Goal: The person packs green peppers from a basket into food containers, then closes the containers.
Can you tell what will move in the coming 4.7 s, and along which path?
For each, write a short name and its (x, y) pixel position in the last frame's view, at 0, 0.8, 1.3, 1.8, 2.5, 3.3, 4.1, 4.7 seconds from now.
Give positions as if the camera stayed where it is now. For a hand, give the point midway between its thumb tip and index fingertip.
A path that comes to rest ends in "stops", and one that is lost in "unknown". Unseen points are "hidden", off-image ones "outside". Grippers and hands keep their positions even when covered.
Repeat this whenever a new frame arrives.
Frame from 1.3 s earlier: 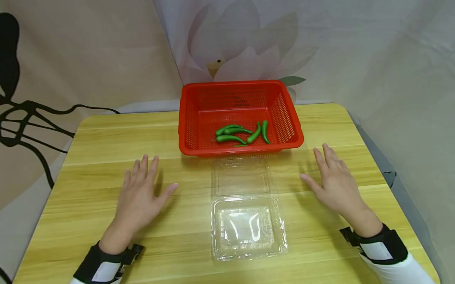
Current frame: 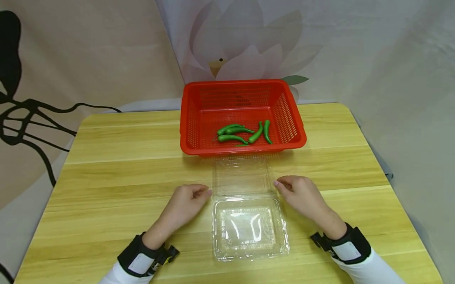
clear plastic clamshell container: (247, 208) (247, 213) (247, 214) (243, 208) (233, 199) (224, 194) (219, 194) (218, 194)
left hand: (209, 191) (214, 205) (212, 208) (211, 203) (205, 197) (196, 194) (190, 193) (189, 193)
right hand: (272, 183) (269, 193) (270, 196) (268, 189) (259, 179) (248, 177) (245, 175) (257, 158)

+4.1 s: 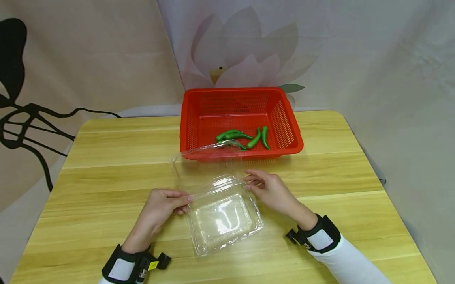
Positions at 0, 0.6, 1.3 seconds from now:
right hand: (243, 180) (256, 162) (263, 136)

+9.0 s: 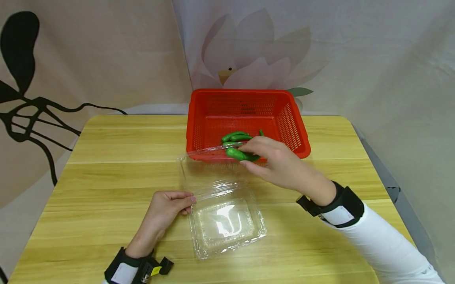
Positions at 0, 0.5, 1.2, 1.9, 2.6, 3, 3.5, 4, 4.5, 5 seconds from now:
green pepper: (243, 156) (222, 198) (223, 212) stops
right hand: (237, 160) (218, 200) (219, 215) (217, 214) (218, 214) (221, 212) (224, 199) (231, 168) (244, 136) (247, 130)

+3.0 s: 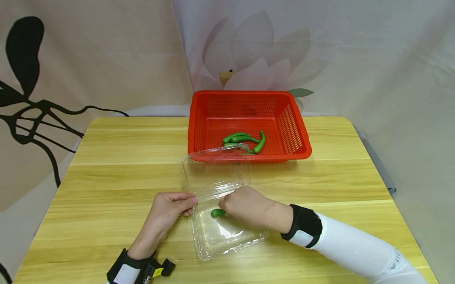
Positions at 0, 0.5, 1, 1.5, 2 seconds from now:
right hand: (223, 213) (226, 199) (232, 169) (245, 136) (248, 131)

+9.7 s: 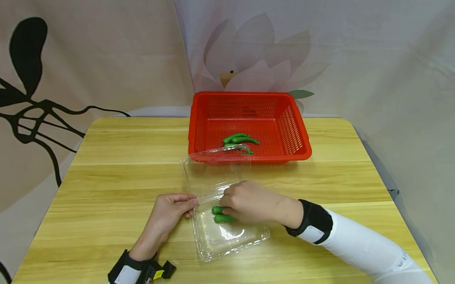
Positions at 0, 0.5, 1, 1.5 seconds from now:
right hand: (222, 212) (224, 190) (233, 159) (241, 133)

